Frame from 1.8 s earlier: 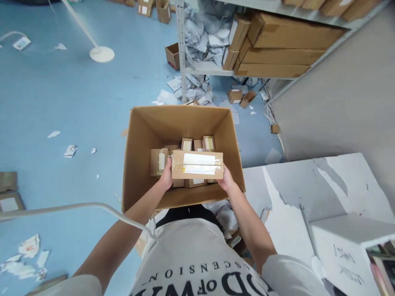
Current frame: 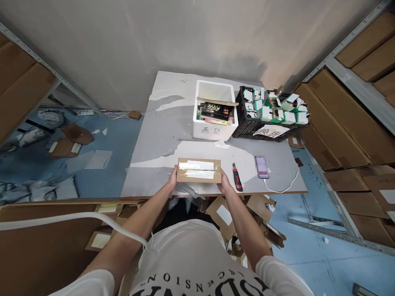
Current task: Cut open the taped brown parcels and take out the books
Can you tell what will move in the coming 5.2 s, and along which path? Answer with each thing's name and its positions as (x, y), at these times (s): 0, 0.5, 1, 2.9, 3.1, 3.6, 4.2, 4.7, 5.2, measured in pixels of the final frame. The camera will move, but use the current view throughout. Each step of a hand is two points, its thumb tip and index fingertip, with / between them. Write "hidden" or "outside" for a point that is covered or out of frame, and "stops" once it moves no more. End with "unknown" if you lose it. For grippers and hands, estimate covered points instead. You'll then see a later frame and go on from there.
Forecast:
left hand: (177, 164)/(186, 166) (178, 164)/(186, 167) (181, 178)/(181, 170) (181, 168)/(178, 176) (177, 167)/(177, 175) (179, 178)/(180, 175) (178, 172)/(179, 178) (180, 185)/(181, 179) (178, 172)/(179, 175)
right hand: (218, 168)/(213, 169) (216, 168)/(210, 168) (212, 184)/(213, 171) (215, 171)/(214, 175) (218, 171)/(215, 174) (211, 182)/(212, 177) (214, 176)/(215, 180) (211, 186)/(212, 176) (214, 174)/(215, 175)

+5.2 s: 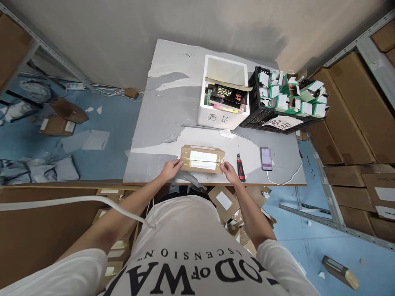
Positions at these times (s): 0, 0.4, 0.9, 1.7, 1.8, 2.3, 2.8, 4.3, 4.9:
red and black utility knife: (241, 169) (241, 169) (239, 162) (195, 153) (195, 153) (233, 161) (233, 164) (230, 175) (231, 152)
left hand: (183, 162)/(183, 164) (188, 162)/(184, 163) (190, 171)/(188, 159) (193, 170)/(198, 164) (192, 170)/(198, 164) (190, 168)/(198, 164) (198, 169)/(200, 156) (193, 150)/(192, 139) (189, 157)/(187, 157)
right hand: (221, 166)/(220, 167) (223, 163)/(221, 167) (238, 168)/(242, 162) (201, 158)/(189, 153) (203, 157)/(190, 153) (242, 165)/(226, 160) (234, 168)/(234, 159) (230, 175)/(230, 173) (230, 150)/(231, 150)

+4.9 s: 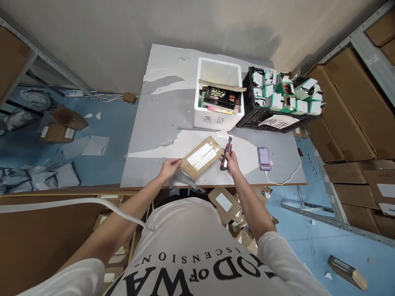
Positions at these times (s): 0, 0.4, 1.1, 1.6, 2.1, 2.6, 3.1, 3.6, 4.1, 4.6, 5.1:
taped brown cardboard parcel: (202, 158) (200, 160) (201, 161) (200, 154) (194, 156) (198, 155) (197, 157) (198, 157) (194, 156) stops
red and black utility knife: (226, 154) (214, 144) (216, 179) (223, 160) (216, 149) (221, 159) (223, 162) (232, 163) (223, 155) (215, 173) (215, 173)
left hand: (184, 160)/(183, 160) (189, 173)/(188, 173) (196, 142)/(197, 137) (182, 145)/(182, 144) (177, 162)/(173, 156) (196, 169)/(194, 144) (196, 169)/(193, 147) (197, 167)/(194, 146) (193, 170)/(196, 163) (188, 171)/(196, 165) (180, 169)/(180, 149)
right hand: (226, 151)/(227, 151) (214, 141)/(216, 141) (217, 180)/(217, 178) (225, 160)/(226, 158) (220, 151)/(221, 148) (221, 169)/(223, 156) (226, 175)/(223, 162) (234, 169)/(237, 162) (222, 159)/(226, 150) (205, 141)/(209, 141) (199, 166)/(196, 157)

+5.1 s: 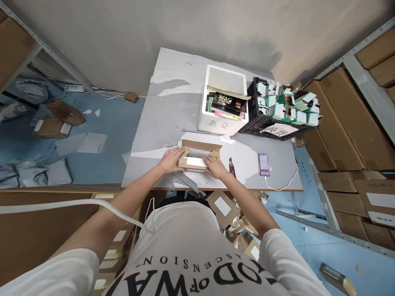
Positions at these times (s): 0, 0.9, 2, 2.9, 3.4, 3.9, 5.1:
taped brown cardboard parcel: (199, 156) (201, 156) (201, 160) (201, 161) hidden hidden (186, 155)
white foam wrapping sleeve: (199, 153) (199, 153) (195, 157) (197, 160) (199, 154) (189, 156) (149, 156)
blue, white and yellow book: hidden hidden hidden hidden (200, 153) (191, 156) (214, 156)
left hand: (185, 170)/(187, 150) (195, 167)/(191, 167) (192, 175)/(181, 150) (192, 174)/(180, 149) (186, 158)/(186, 153) (178, 164)/(180, 160) (145, 162)/(128, 163)
right hand: (205, 168)/(202, 159) (210, 164)/(209, 164) (206, 158)/(209, 149) (212, 158)/(208, 158) (223, 130)/(219, 121) (216, 148)/(213, 145) (222, 131)/(220, 135)

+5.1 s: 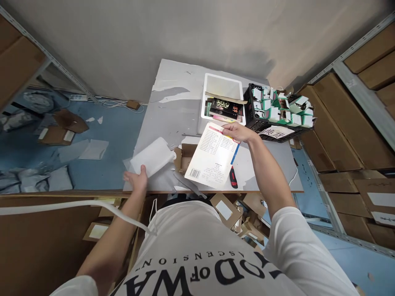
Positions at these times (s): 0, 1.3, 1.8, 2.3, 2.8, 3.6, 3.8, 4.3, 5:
taped brown cardboard parcel: (186, 158) (186, 158) (186, 158) (186, 158) (186, 158) (186, 158) (186, 158) (186, 158) (200, 160)
white foam wrapping sleeve: (151, 159) (141, 159) stops
blue, white and yellow book: (213, 156) (215, 154) (212, 155) (213, 154) (208, 157) (212, 157) (213, 159) (229, 95) hidden
left hand: (147, 164)/(130, 166) (202, 174)/(198, 167) (194, 175)/(193, 172) (188, 172)/(193, 173) (202, 182)/(211, 181) (202, 176)/(201, 171) (201, 176)/(201, 172) (187, 167)/(186, 168) (180, 173)/(178, 169)
right hand: (219, 133)/(217, 136) (233, 125)/(225, 125) (229, 134)/(225, 133) (228, 134)/(224, 131) (220, 130)/(215, 128) (230, 141)/(225, 138) (230, 142)/(225, 139) (250, 103)/(249, 101) (233, 148)/(232, 143)

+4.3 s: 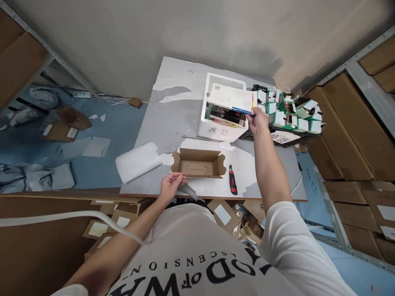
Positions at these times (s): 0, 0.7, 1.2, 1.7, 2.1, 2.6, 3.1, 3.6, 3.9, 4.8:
taped brown cardboard parcel: (199, 164) (198, 165) (204, 164) (201, 165) (200, 164) (200, 171) stops
red and black utility knife: (233, 180) (233, 180) (233, 180) (233, 180) (233, 180) (233, 180) (233, 180) (234, 169) (198, 171) (232, 182)
left hand: (183, 176)/(182, 176) (178, 179)/(176, 174) (183, 172)/(183, 166) (178, 177)/(179, 170) (180, 180)/(181, 175) (186, 177)/(180, 170) (187, 178)/(179, 172) (192, 188)/(197, 182) stops
right hand: (253, 108)/(253, 106) (234, 154)/(233, 149) (220, 174)/(216, 177) (219, 183)/(219, 177) (213, 185)/(214, 181) (221, 178)/(221, 183) (219, 176)/(219, 181) (233, 177)/(235, 168) (202, 178)/(197, 169) (245, 188)/(230, 180)

